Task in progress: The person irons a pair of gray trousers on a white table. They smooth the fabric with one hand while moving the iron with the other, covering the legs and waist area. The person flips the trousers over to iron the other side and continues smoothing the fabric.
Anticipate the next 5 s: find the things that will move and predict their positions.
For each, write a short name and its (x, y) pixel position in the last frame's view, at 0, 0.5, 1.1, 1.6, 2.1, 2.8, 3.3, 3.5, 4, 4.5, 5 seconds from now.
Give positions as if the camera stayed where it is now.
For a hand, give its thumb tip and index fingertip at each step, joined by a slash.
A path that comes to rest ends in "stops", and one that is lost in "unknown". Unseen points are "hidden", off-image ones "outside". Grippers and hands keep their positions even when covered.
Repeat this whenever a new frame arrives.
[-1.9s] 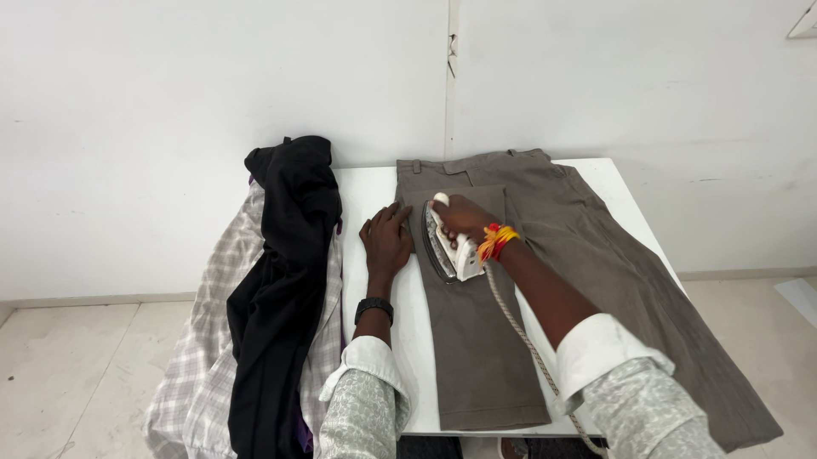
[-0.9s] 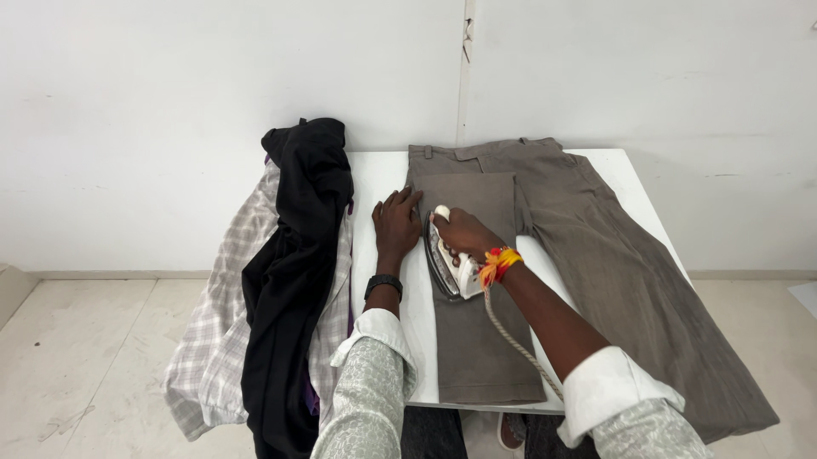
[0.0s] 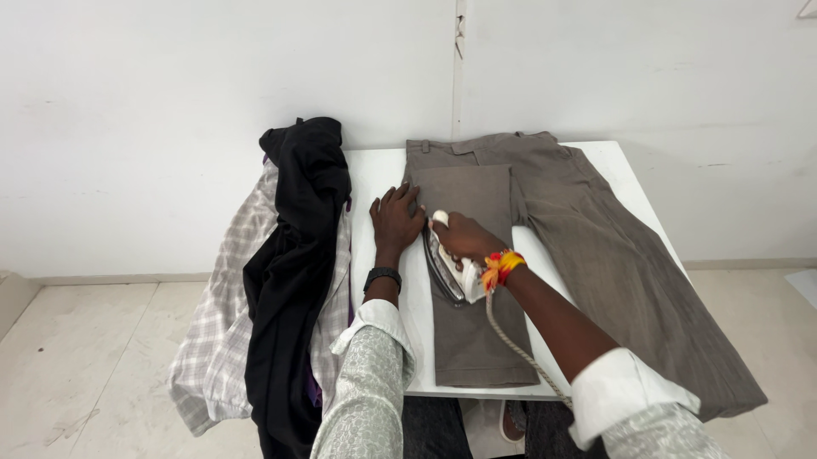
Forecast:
white corded iron: (456, 265) (463, 269) (480, 284) (489, 254) (502, 244) (507, 262) (520, 243) (500, 221) (472, 255) (470, 261) (467, 277)
right hand: (429, 221)/(443, 240) (438, 226)/(454, 243) (455, 241)/(468, 251) (465, 212)/(480, 232) (484, 202)/(498, 226) (489, 222)/(498, 241) (499, 210)/(503, 217) (471, 195)/(496, 212) (442, 234)/(471, 235) (438, 243)/(469, 240) (433, 258)/(465, 258)

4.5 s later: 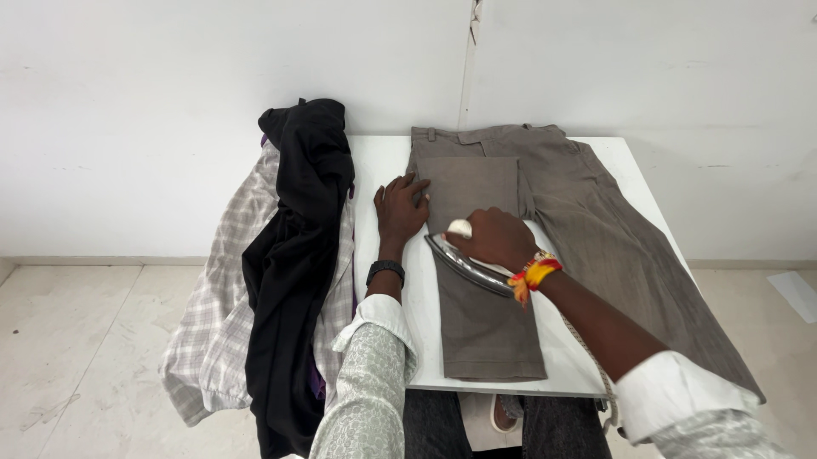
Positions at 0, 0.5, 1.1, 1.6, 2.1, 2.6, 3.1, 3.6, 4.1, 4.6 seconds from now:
white corded iron: (475, 259) (473, 276) (471, 279) (497, 305) (459, 271) (458, 261) (466, 290) (465, 298) (468, 301) (513, 260)
left hand: (424, 200)/(426, 183) (424, 200)/(426, 183) (424, 201)/(426, 185) (423, 201)/(426, 184) (415, 200)/(424, 182) (423, 196)/(424, 179) (431, 201)/(425, 183) (431, 202)/(425, 183) (429, 201)/(425, 182) (439, 216)/(433, 193)
right hand: (444, 239)/(475, 237) (439, 255)/(471, 256) (437, 260)/(466, 259) (484, 257)/(487, 281) (444, 224)/(452, 246) (440, 215)/(449, 237) (449, 242)/(457, 265) (446, 250)/(453, 271) (451, 253)/(457, 274) (502, 214)/(508, 235)

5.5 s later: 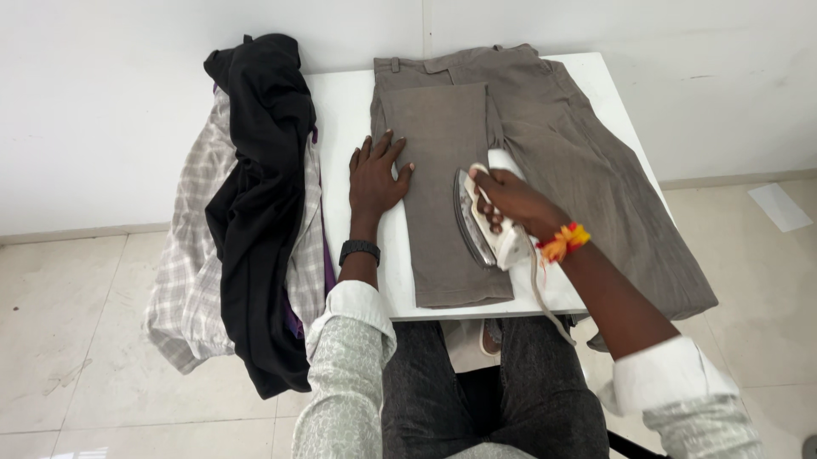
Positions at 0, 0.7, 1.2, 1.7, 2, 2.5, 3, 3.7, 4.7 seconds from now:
white corded iron: (489, 219) (477, 221) (478, 235) (504, 265) (478, 283) (479, 284) (456, 290) (439, 289) (494, 205)
left hand: (410, 166)/(402, 140) (406, 168)/(400, 142) (407, 168)/(401, 141) (406, 170)/(400, 143) (405, 170)/(399, 142) (406, 169)/(399, 141) (405, 170)/(399, 141) (404, 170)/(399, 142) (503, 314)/(494, 301)
right hand: (472, 171)/(480, 198) (456, 173)/(463, 199) (455, 186)/(466, 212) (493, 269)/(504, 261) (450, 289)/(465, 272) (454, 295)/(466, 272) (429, 299)/(449, 276) (411, 295)/(436, 277) (484, 165)/(486, 185)

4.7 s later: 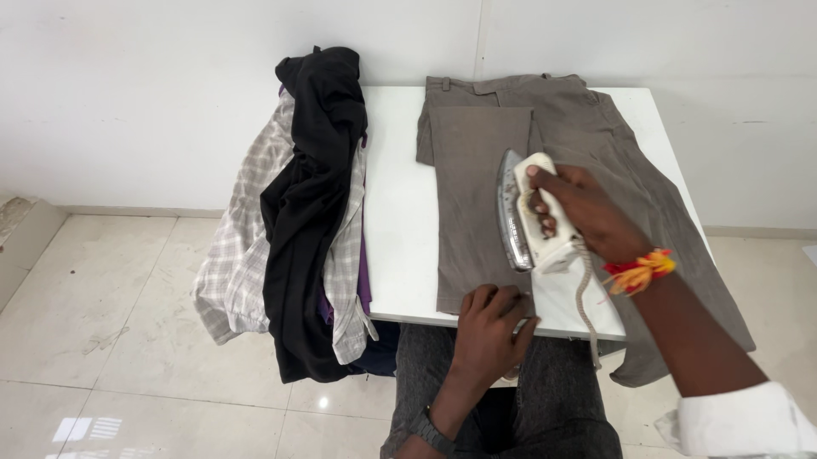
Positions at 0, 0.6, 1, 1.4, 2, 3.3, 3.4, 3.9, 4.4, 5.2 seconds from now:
white corded iron: (536, 213) (466, 223) (464, 228) (468, 250) (489, 280) (506, 244) (498, 232) (483, 231) (485, 213) (533, 233)
left hand: (534, 320)/(526, 307) (456, 298)/(454, 293) (457, 300)/(452, 302) (442, 311)/(440, 308) (443, 310)/(438, 309) (479, 293)/(474, 263) (480, 294)/(474, 263) (486, 293)/(460, 255) (487, 294)/(462, 259) (485, 290)/(468, 257)
right hand: (530, 174)/(530, 194) (449, 180)/(458, 194) (445, 186)/(457, 202) (448, 210)/(454, 225) (464, 288)/(483, 270) (480, 219)/(496, 234) (468, 204)/(484, 215) (455, 213)/(464, 209) (459, 186)/(483, 196) (510, 206)/(528, 216)

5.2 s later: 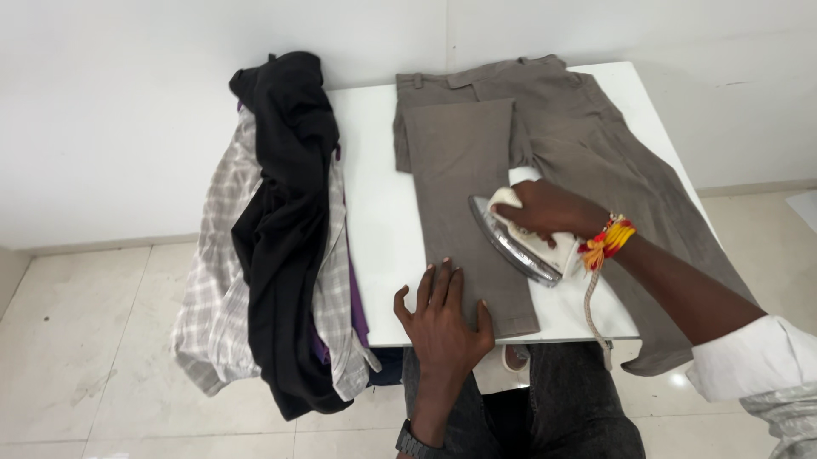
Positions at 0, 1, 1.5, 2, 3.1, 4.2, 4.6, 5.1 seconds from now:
white corded iron: (523, 237) (437, 166) (435, 151) (472, 143) (493, 148) (507, 219) (606, 257) (700, 119)
left hand: (480, 305)/(457, 270) (494, 297)/(477, 262) (490, 296)/(475, 263) (491, 297)/(475, 264) (493, 300)/(475, 267) (492, 307)/(477, 269) (515, 343)/(499, 293) (490, 329)/(493, 309)
right hand: (496, 211)/(517, 218) (411, 130)/(419, 146) (413, 115)/(426, 135) (455, 103)/(469, 118) (477, 108)/(491, 123) (486, 182)/(497, 199) (594, 212)/(584, 233) (688, 71)/(690, 98)

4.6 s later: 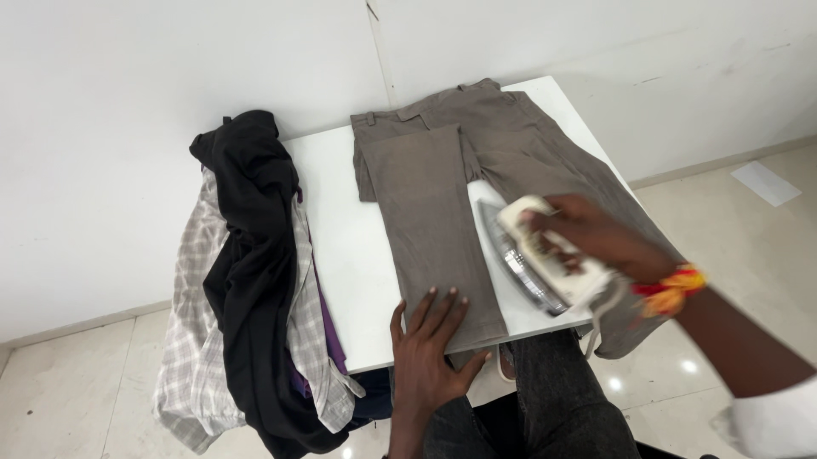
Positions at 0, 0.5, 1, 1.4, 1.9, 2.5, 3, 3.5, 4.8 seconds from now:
white corded iron: (546, 255) (613, 122) (573, 125) (562, 121) stops
gray trousers: (489, 168) (489, 168) (489, 168) (479, 168) (476, 180) (467, 191) (428, 209) (431, 208) (433, 202)
left hand: (484, 349)/(462, 305) (461, 340)/(462, 321) (455, 333)/(458, 318) (449, 353)/(455, 335) (471, 412)/(479, 392) (358, 175)/(342, 181) (304, 171)/(293, 172) (308, 192)/(294, 192) (568, 269)/(575, 259)
right hand: (529, 217)/(528, 237) (594, 83)/(604, 105) (551, 97)/(568, 113) (534, 91)/(546, 74) (517, 169)/(524, 161) (502, 131)/(505, 117) (503, 150)/(514, 138) (589, 204)/(613, 189) (661, 233)/(637, 232)

